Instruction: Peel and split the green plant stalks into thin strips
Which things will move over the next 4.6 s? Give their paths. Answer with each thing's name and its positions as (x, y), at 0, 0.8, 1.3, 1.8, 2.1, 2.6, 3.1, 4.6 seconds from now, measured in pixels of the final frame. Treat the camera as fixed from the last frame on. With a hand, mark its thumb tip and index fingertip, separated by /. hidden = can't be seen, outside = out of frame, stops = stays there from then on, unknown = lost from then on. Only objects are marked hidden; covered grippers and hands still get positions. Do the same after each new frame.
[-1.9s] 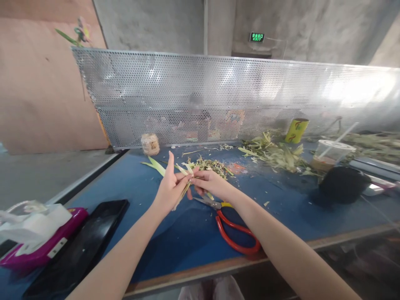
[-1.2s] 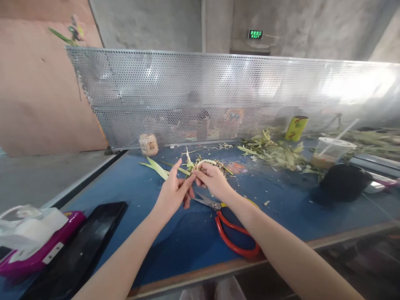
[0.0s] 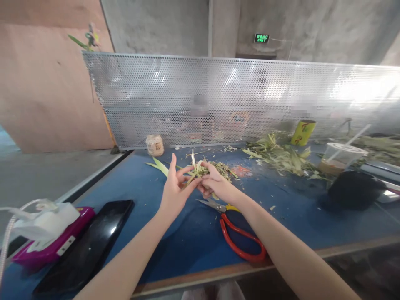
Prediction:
left hand: (199, 178)/(174, 154) (200, 179)/(177, 153) (196, 176)/(175, 154) (197, 176)/(174, 160) (197, 176)/(175, 161) (196, 175)/(185, 165) (195, 171)/(169, 157) (202, 175)/(179, 156)
right hand: (201, 182)/(198, 164) (205, 186)/(196, 166) (202, 184)/(193, 171) (198, 175)/(193, 177) (199, 172)/(201, 174) (197, 178)/(200, 178) (201, 172)/(206, 176) (206, 176)/(212, 180)

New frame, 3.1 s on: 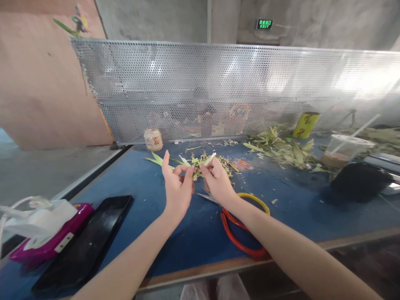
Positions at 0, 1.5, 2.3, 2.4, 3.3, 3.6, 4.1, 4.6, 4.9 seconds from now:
left hand: (194, 166)/(167, 152) (201, 170)/(177, 150) (196, 165)/(172, 146) (196, 164)/(170, 147) (236, 185)/(252, 175) (187, 149)/(186, 150) (202, 173)/(184, 147) (197, 170)/(178, 150) (187, 163)/(173, 154)
right hand: (201, 166)/(206, 171) (206, 170)/(213, 175) (209, 163)/(212, 168) (208, 162)/(211, 168) (205, 166)/(202, 169) (205, 160)/(208, 165) (204, 162)/(205, 165) (204, 164)/(208, 161) (204, 169)/(203, 166)

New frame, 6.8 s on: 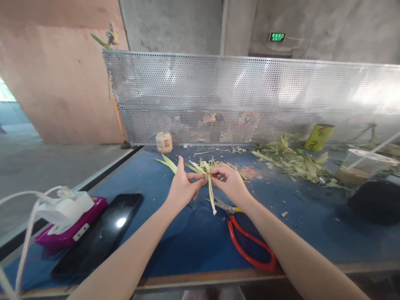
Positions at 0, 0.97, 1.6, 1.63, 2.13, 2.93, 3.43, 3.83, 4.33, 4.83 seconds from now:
pale green split plant stalk: (208, 176) (205, 173) (212, 165) (214, 164) (216, 168) (218, 164) (214, 167) (206, 173) (205, 173) (204, 176)
left hand: (208, 178)/(178, 156) (208, 174)/(190, 157) (202, 176)/(185, 147) (203, 177)/(191, 149) (222, 213)/(237, 198) (213, 183)/(198, 157) (202, 174)/(175, 154) unknown
right hand: (210, 178)/(208, 176) (210, 177)/(205, 172) (218, 168)/(210, 164) (219, 167)/(212, 163) (216, 171)/(211, 166) (222, 165)/(216, 163) (220, 167)/(216, 167) (213, 174)/(210, 175) (211, 177)/(208, 176) (207, 179)/(207, 179)

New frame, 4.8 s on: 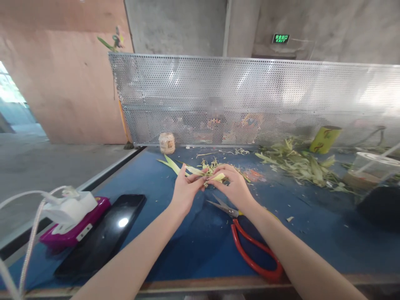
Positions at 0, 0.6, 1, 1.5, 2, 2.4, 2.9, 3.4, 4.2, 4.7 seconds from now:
left hand: (208, 177)/(184, 163) (211, 177)/(181, 156) (212, 178)/(182, 158) (212, 178)/(181, 160) (212, 177)/(183, 160) (218, 184)/(190, 164) (218, 185)/(192, 163) (210, 177)/(186, 161) (213, 180)/(191, 159) (215, 180)/(192, 160)
right hand: (210, 181)/(211, 181) (212, 177)/(212, 188) (212, 178)/(210, 180) (213, 177)/(211, 183) (216, 173)/(217, 170) (215, 176)/(212, 175) (217, 175)/(220, 177) (214, 176)/(212, 177) (214, 177)/(215, 182) (214, 178)/(216, 186)

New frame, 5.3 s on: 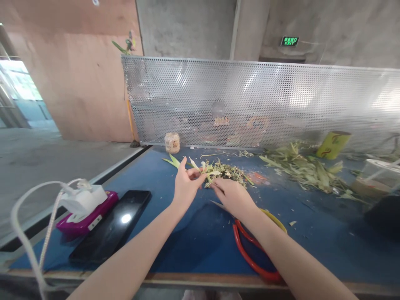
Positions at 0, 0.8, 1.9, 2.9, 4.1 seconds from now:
pale green split plant stalk: (208, 176) (216, 177) (212, 178) (215, 177) (212, 178)
left hand: (208, 173)/(185, 155) (219, 185)/(202, 157) (214, 181)/(196, 160) (218, 180)/(205, 161) (219, 179)/(215, 166)
right hand: (214, 185)/(214, 192) (220, 178)/(220, 179) (219, 179)/(217, 179) (219, 181)/(216, 170) (220, 180)/(205, 175)

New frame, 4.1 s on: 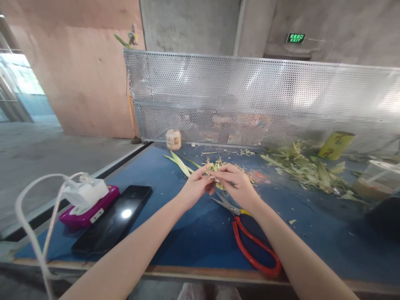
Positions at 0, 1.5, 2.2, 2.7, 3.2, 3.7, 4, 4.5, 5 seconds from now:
left hand: (220, 176)/(216, 164) (220, 192)/(217, 168) (222, 190)/(219, 169) (223, 187)/(219, 167) (222, 186)/(216, 165) (224, 187)/(215, 163) (223, 187)/(213, 161) (223, 183)/(212, 159) (219, 181)/(192, 151)
right hand: (221, 177)/(206, 172) (218, 178)/(211, 175) (218, 179)/(209, 176) (221, 177)/(214, 171) (221, 177)/(218, 178) (221, 178)/(219, 177) (221, 177)/(223, 178) (219, 176)/(220, 166) (214, 186)/(212, 184)

